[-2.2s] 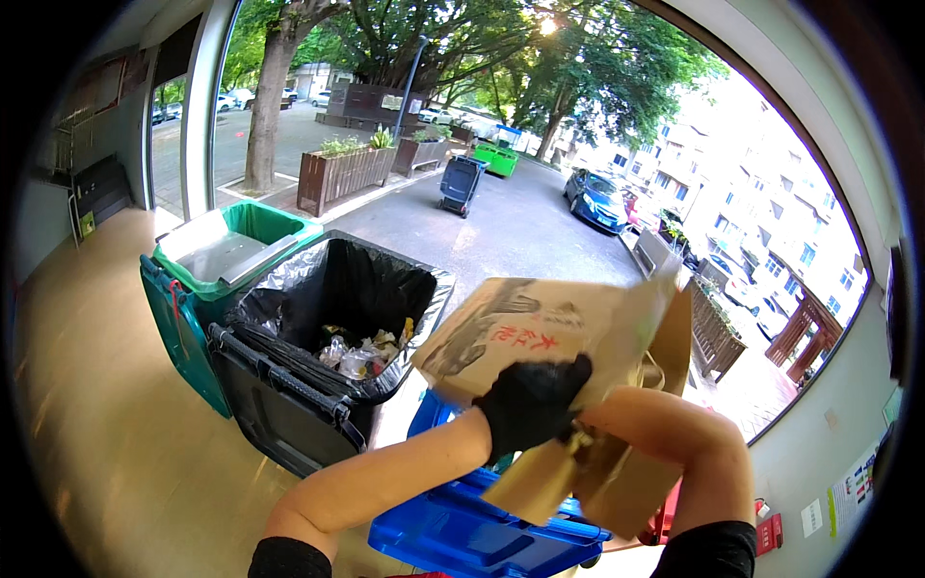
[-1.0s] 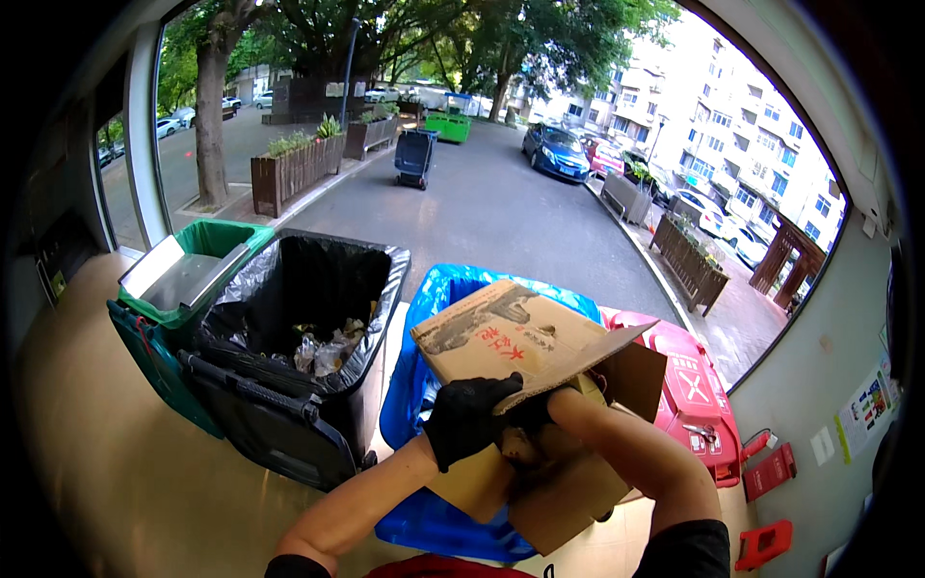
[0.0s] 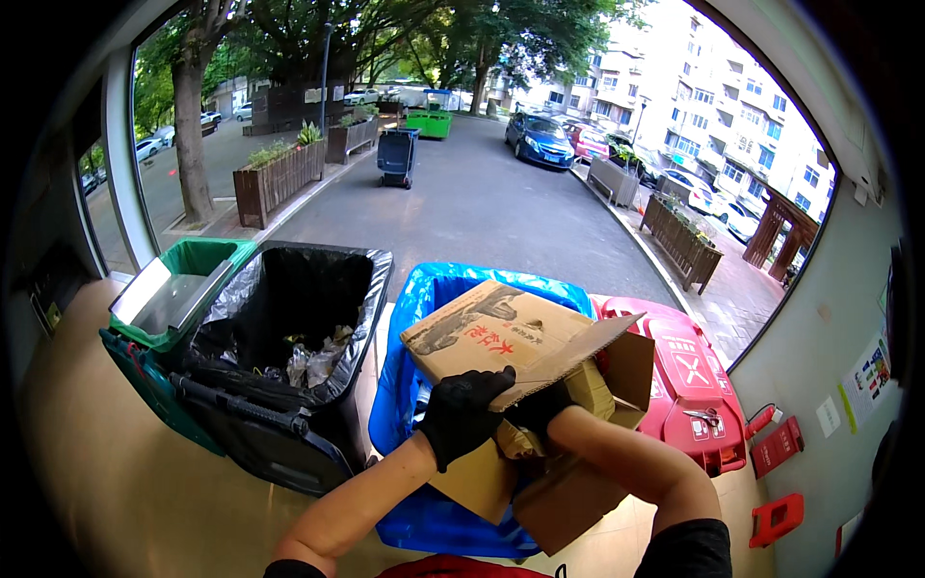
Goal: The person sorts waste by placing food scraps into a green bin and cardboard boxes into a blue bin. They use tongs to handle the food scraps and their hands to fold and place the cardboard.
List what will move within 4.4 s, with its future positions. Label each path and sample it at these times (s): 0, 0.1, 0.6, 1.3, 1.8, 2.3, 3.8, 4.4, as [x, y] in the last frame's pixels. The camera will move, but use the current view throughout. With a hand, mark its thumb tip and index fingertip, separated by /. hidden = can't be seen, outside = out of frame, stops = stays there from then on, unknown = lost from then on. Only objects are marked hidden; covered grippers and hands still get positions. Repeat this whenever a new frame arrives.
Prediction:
brown cardboard box with red characters: [532, 390] [531, 390] [531, 395] [557, 378] [537, 375] [775, 487] [643, 537] [619, 528]
small taped cardboard box: [584, 390] [594, 390] [586, 388] [576, 354] [558, 375] hidden [628, 541] [612, 535]
left hand: [503, 402]/[514, 374] [499, 406]/[513, 378] [496, 404]/[514, 374] [511, 345]/[498, 334] [496, 333]/[484, 317] [791, 505]/[804, 480] [538, 576]/[527, 570] [560, 483]/[561, 490]
right hand: [500, 398]/[501, 361] [498, 389]/[499, 356] [491, 382]/[493, 354] [674, 442]/[703, 392] [597, 399]/[623, 351] [799, 525]/[824, 513] [636, 576]/[636, 569] outside

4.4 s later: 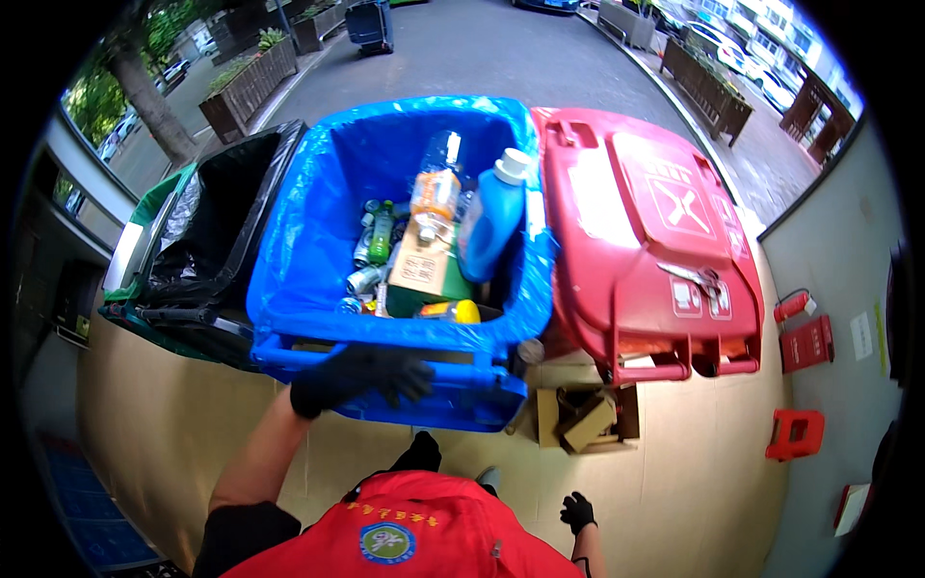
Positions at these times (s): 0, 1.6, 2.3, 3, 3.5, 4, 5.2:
green and brown fruit carton: [429, 269] [393, 242] [336, 241] [201, 179] [177, 208] [154, 219] [129, 233]
yellow foam fruit nets: hidden hidden [323, 267] [207, 166] [188, 193] [152, 212] [155, 219]
left hand: [401, 362]/[426, 370] [410, 295]/[433, 290] [291, 243]/[301, 237] [206, 238]/[198, 221] [177, 275]/[159, 237] [170, 261]/[145, 238] [170, 199]/[164, 206]
right hand: [563, 500]/[570, 492] [506, 519]/[520, 512] [544, 441]/[543, 445] [277, 220]/[320, 175] [212, 221]/[229, 198] [187, 236]/[188, 205] [163, 274]/[152, 284]

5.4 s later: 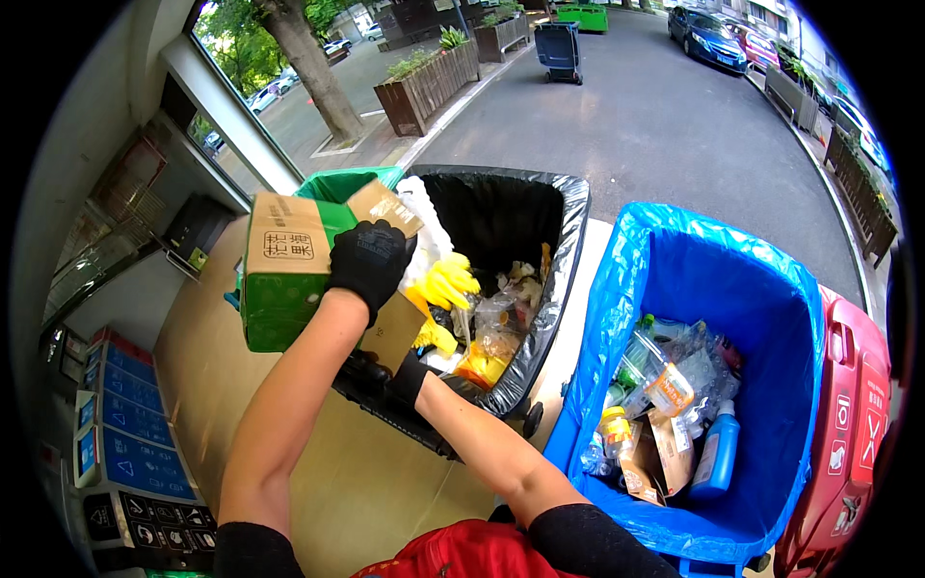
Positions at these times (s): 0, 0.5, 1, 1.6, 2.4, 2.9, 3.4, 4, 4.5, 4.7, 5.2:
green and brown fruit carton: [318, 275] [299, 298] [296, 303] [318, 304] [327, 329] [364, 316] [373, 320] [349, 332] [354, 318] [354, 311] [305, 279]
yellow foam fruit nets: [442, 293] [504, 328] [504, 328] [504, 328] [504, 328] [504, 328] [504, 328] [504, 328] [504, 328] [504, 328] hidden
crumpled white paper: [419, 224] [375, 300] [471, 340] stops
white padding sheet: hidden hidden hidden [363, 277] [393, 332] [421, 297] [410, 289] [397, 319] [491, 267] [494, 302] [460, 361]
left hand: [410, 238]/[390, 246] [339, 259]/[330, 266] [365, 269]/[353, 272] [344, 268]/[336, 270] [386, 270]/[367, 282] [402, 259]/[382, 274] [333, 312]/[320, 324] [353, 315]/[339, 328] [353, 294]/[340, 309] [317, 293]/[310, 308] [228, 323]/[239, 319]
right hand: [363, 330]/[345, 336] [354, 349]/[346, 357] [349, 352]/[330, 364] [363, 342]/[357, 357] [362, 363]/[353, 376] [378, 369]/[365, 378] [401, 377]/[430, 375] [425, 320]/[421, 310] [534, 269]/[537, 246] [529, 268]/[531, 231] [537, 363]/[538, 320]

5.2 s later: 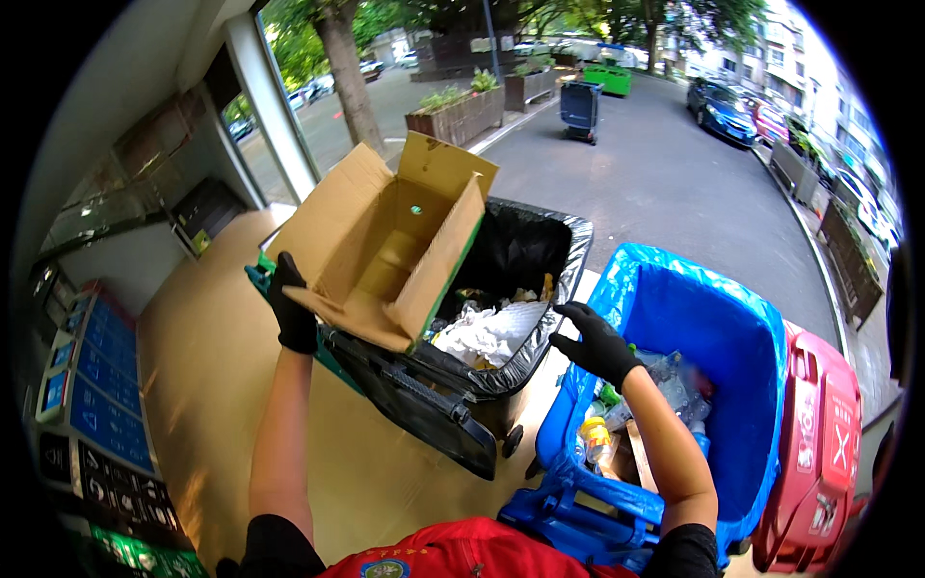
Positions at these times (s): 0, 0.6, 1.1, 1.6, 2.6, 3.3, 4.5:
green and brown fruit carton: [383, 243] [574, 320] [602, 348] [577, 398] [546, 409] [571, 450] [564, 451]
scissors: hidden hidden hidden [828, 521] [673, 526] [689, 531] [654, 536]
left hand: [303, 260]/[312, 260] [436, 301]/[442, 289] [491, 348]/[522, 342] [494, 414]/[524, 403] [431, 422]/[444, 414] [592, 458]/[593, 389] [598, 452]/[604, 398]
right hand: [564, 341]/[568, 308] [618, 496]/[637, 466] [744, 540]/[763, 522] [820, 519]/[838, 507] [649, 475]/[655, 448] [658, 483]/[644, 482] [618, 478]/[618, 493]

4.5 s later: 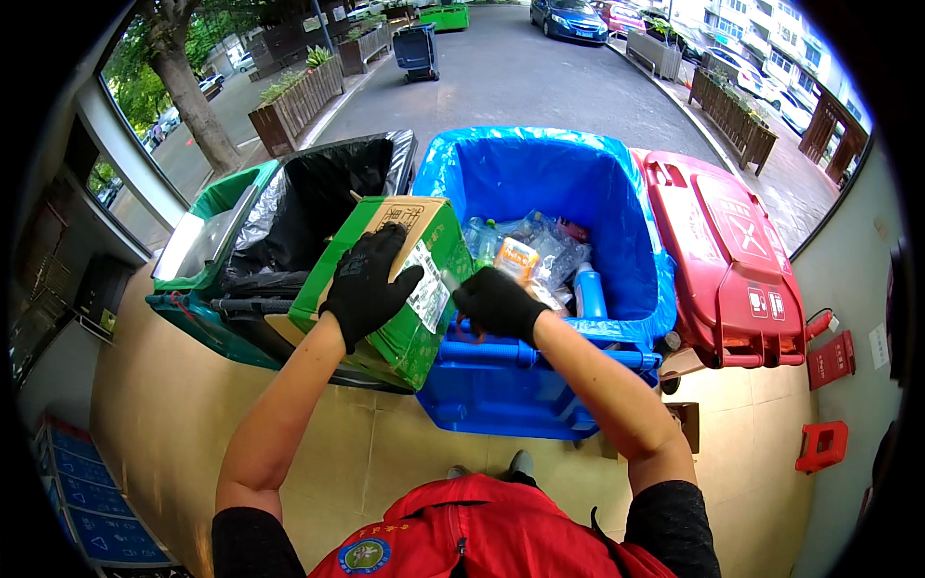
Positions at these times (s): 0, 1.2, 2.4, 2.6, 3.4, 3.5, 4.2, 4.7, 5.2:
green and brown fruit carton: [383, 289] [376, 290] [369, 293] [363, 293] [372, 301] [373, 313] [392, 322] stops
scissors: [460, 293] [452, 333] [418, 386] [420, 383] [490, 382] [516, 365] [497, 331] [496, 337] [518, 317]
left hand: [411, 276]/[396, 233] [411, 282]/[392, 233] [427, 265]/[412, 218] [427, 264]/[419, 218] [397, 303]/[389, 243] [385, 326]/[379, 262] [367, 391]/[384, 331] [373, 390]/[390, 327] [367, 385]/[379, 321]
right hand: [452, 298]/[467, 317] [449, 322]/[460, 342] [440, 415]/[431, 369] [438, 418]/[438, 371] [500, 408]/[497, 377] [517, 387]/[518, 357] [513, 351]/[494, 325] [516, 354]/[494, 333] [543, 340]/[529, 320]

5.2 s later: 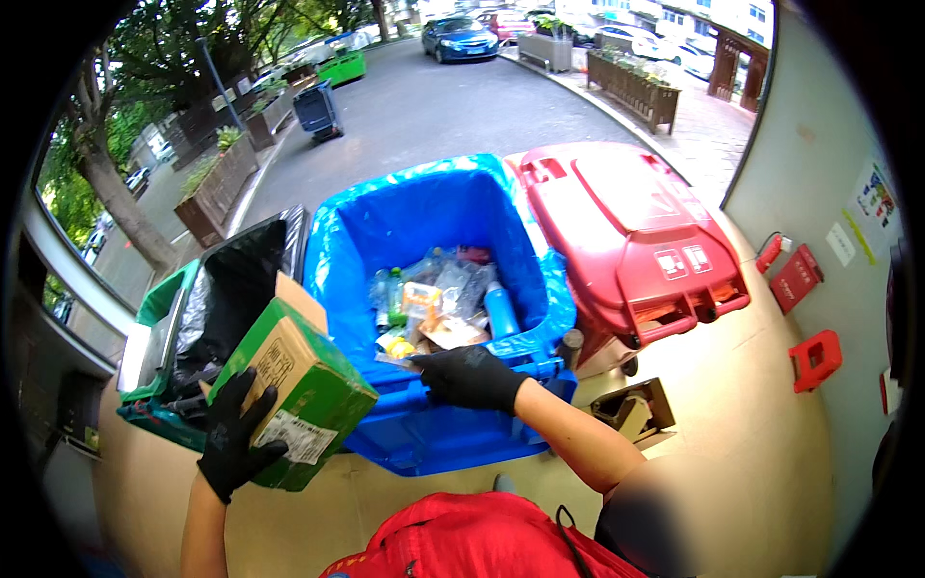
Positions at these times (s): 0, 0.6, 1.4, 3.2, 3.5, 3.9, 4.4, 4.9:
green and brown fruit carton: [292, 394] [283, 386] [284, 382] [300, 363] [322, 368] [328, 371] [344, 369] [390, 363]
scissors: [403, 363] [646, 234] [636, 245] stops
left hand: [283, 450]/[274, 395] [298, 431]/[263, 371] [310, 387]/[280, 344] [320, 384]/[316, 331] [318, 350]/[309, 314] [338, 350]/[343, 332] [418, 306]/[410, 291] [400, 385]/[396, 352]
right hand: [438, 377]/[420, 362] [622, 227]/[645, 205] [328, 353]/[296, 319] [376, 371]/[378, 366] [405, 342]/[403, 335] [333, 368]/[339, 348] [400, 378]/[419, 386] [471, 378]/[497, 389]

